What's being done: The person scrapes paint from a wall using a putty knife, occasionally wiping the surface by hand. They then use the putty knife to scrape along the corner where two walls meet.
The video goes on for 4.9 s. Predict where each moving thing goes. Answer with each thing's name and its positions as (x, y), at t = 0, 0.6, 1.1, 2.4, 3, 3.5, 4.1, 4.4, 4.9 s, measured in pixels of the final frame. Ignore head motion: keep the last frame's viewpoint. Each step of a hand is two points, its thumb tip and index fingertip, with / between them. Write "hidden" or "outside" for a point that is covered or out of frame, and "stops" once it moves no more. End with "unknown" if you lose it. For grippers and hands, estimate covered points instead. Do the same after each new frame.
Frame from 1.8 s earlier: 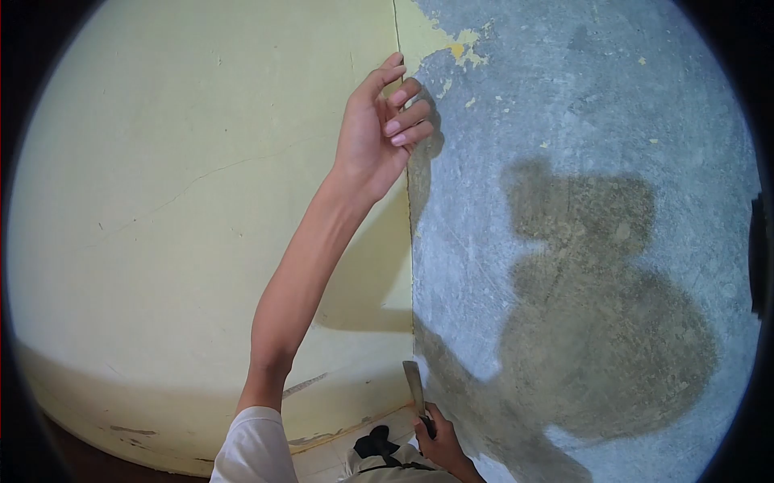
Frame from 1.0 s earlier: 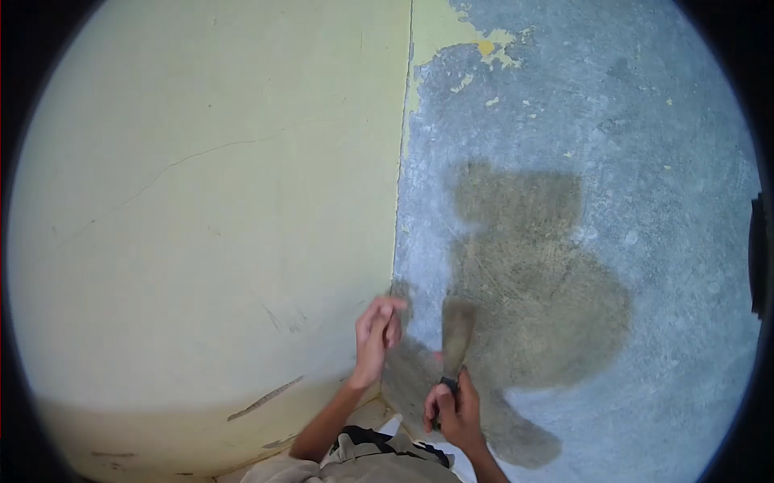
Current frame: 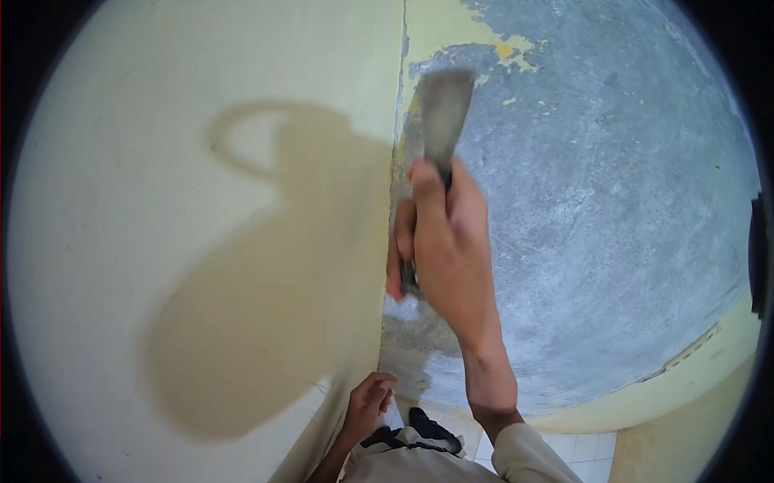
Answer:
metal putty knife with black handle: (438, 163) (438, 187) (463, 185) (427, 132) (417, 138) (415, 144) (436, 119) (442, 160) (430, 137)
left hand: (387, 384)/(397, 382) (380, 393)/(390, 391) (380, 391)/(389, 388) (374, 397)/(384, 394) (371, 398)/(381, 395) (371, 400)/(380, 396) (365, 409)/(374, 404) (370, 407)/(379, 402) (376, 405)/(385, 400)
right hand: (426, 171)/(417, 193) (423, 192)/(418, 216) (474, 217)/(446, 178) (430, 147)/(422, 122) (423, 157)/(416, 131) (415, 171)/(414, 144) (433, 159)/(427, 134) (458, 170)/(432, 140) (442, 154)/(431, 127)

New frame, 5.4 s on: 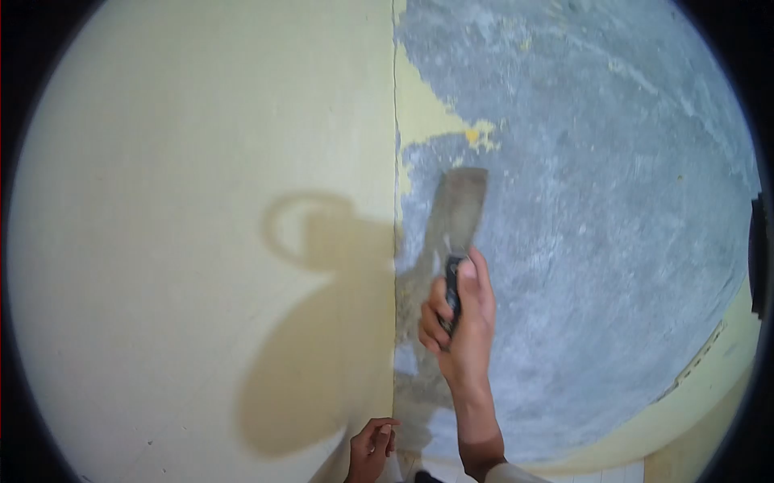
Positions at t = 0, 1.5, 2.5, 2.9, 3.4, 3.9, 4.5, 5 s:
metal putty knife with black handle: (457, 250) (435, 213) (439, 209) (431, 209) (443, 226) (477, 383) (456, 403) (456, 427)
left hand: (387, 425)/(398, 422) (428, 156)/(451, 176) (419, 152)/(447, 165) (405, 156)/(434, 166) (410, 163)/(444, 180) (455, 200)/(414, 167) (460, 161)/(397, 138) (437, 159)/(396, 131)
right hand: (478, 263)/(452, 247) (453, 225)/(426, 267) (446, 211)/(438, 256) (442, 209)/(443, 255) (448, 229)/(448, 273) (477, 395)/(471, 418) (460, 417)/(468, 428) (468, 436)/(466, 441)

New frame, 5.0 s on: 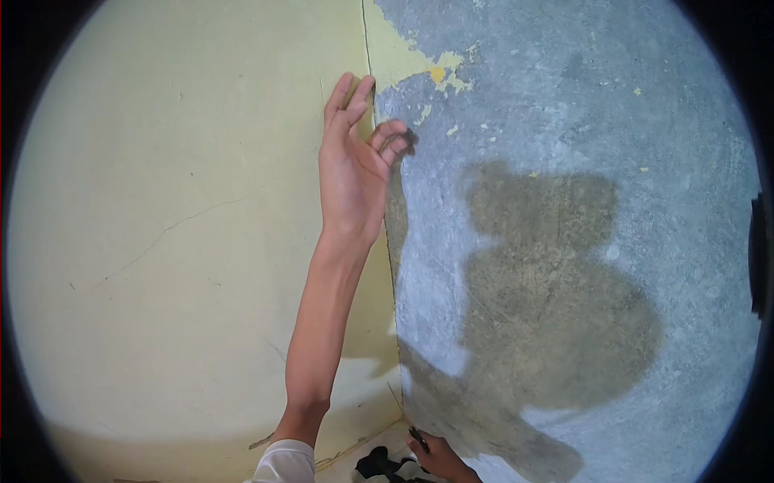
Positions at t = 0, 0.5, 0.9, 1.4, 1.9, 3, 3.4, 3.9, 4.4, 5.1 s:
metal putty knife with black handle: (409, 425) (399, 423) (399, 426) (467, 419) (420, 18) (402, 4) (350, 13) (371, 39) (373, 6) (351, 28)
left hand: (360, 105)/(353, 79) (365, 63)/(355, 10) (367, 97)/(377, 20) (366, 326)/(369, 310) (267, 382)/(269, 377) (321, 435)/(330, 437) (304, 431)/(312, 430) (302, 452)/(311, 452) (298, 438)/(307, 437) (311, 449)/(319, 449)
right hand: (409, 441)/(412, 445) (405, 441)/(404, 428) (402, 444)/(404, 441) (472, 437)/(477, 406) (489, 59)/(436, 14) (456, 16)/(471, 31) (397, 51)/(397, 58) (411, 81)/(414, 85) (406, 25)/(407, 26) (389, 61)/(383, 52)

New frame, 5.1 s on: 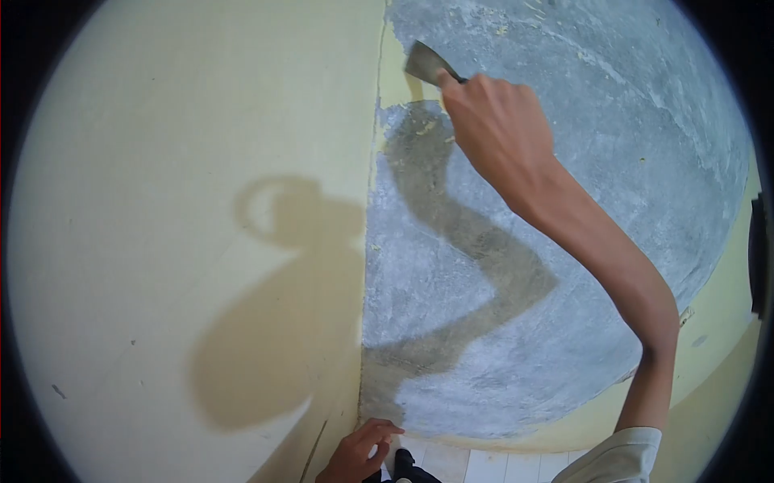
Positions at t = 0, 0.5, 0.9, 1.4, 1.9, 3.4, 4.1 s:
metal putty knife with black handle: (446, 71) (451, 55) (466, 76) (455, 73) (452, 67) (443, 61) (460, 74)
left hand: (389, 440)/(399, 432) (369, 427)/(377, 422) (370, 429)/(380, 422) (378, 435)/(387, 427) (372, 435)/(384, 425) (420, 55)/(441, 71) (411, 53)/(435, 63)
right hand: (475, 103)/(467, 95) (493, 98)/(488, 92) (493, 107)/(487, 102) (484, 103)/(474, 88) (484, 97)/(477, 89) (471, 99)/(466, 94) (467, 78)/(469, 70)

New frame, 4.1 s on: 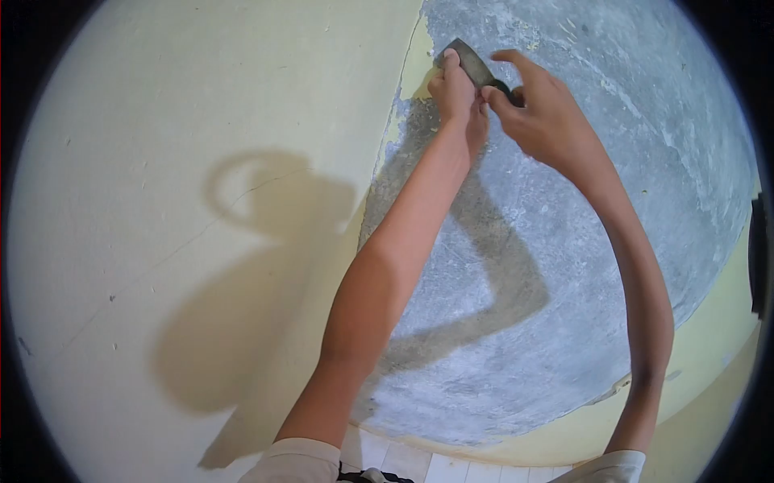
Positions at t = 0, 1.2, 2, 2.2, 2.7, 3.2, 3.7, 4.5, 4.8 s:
metal putty knife with black handle: (487, 80) (473, 85) (471, 58) (477, 74) (486, 52) (489, 59) (464, 55) (416, 410) (452, 388)
left hand: (442, 51)/(464, 65) (443, 41)/(460, 59) (435, 29)/(457, 47) (439, 40)/(458, 57) (452, 30)/(470, 48) (441, 36)/(461, 47) (425, 28)/(446, 47) (493, 163)/(486, 112) (508, 227)/(537, 206)
right hand: (497, 84)/(499, 77) (472, 84)/(468, 116) (475, 72)/(498, 106) (475, 79)/(498, 117) (490, 55)/(495, 84) (493, 72)/(503, 98) (465, 65)/(472, 94) (419, 421)/(415, 431) (453, 396)/(447, 408)

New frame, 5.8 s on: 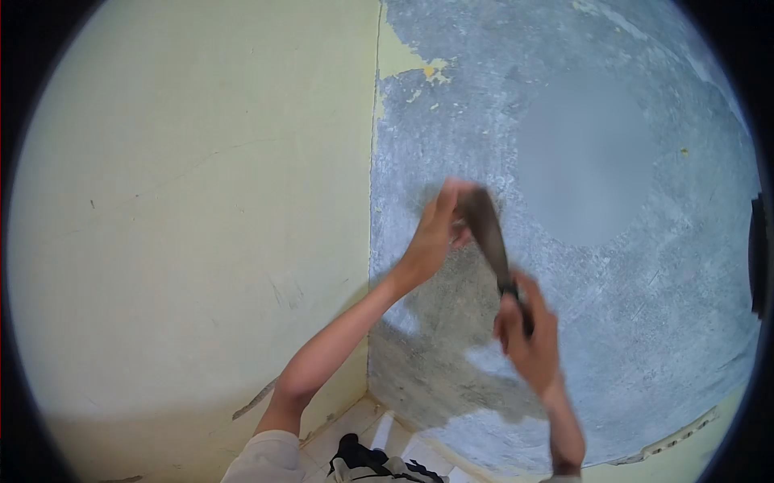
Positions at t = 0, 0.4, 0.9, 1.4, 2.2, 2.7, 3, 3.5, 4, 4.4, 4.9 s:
metal putty knife with black handle: (502, 273) (466, 70) (438, 51) (448, 55) (444, 50) (430, 50) (426, 53) (422, 46) (419, 48) (423, 49) (406, 41)
left hand: (451, 183)/(483, 201) (438, 44)/(458, 61) (412, 43)/(438, 58) (414, 39)/(432, 49) (405, 40)/(437, 55) (397, 41)/(424, 55) (398, 43)/(424, 56) (400, 37)/(426, 50) (390, 42)/(418, 51) (403, 35)/(421, 59) (394, 25)/(410, 43)
right hand: (505, 302)/(506, 275) (473, 85)/(482, 83) (426, 47)/(453, 38) (436, 55)/(459, 48) (434, 47)/(463, 35) (434, 48)/(461, 40) (416, 48)/(442, 39) (410, 41)/(433, 30) (397, 48)/(423, 42) (402, 52)/(432, 43) (379, 44)/(406, 49)

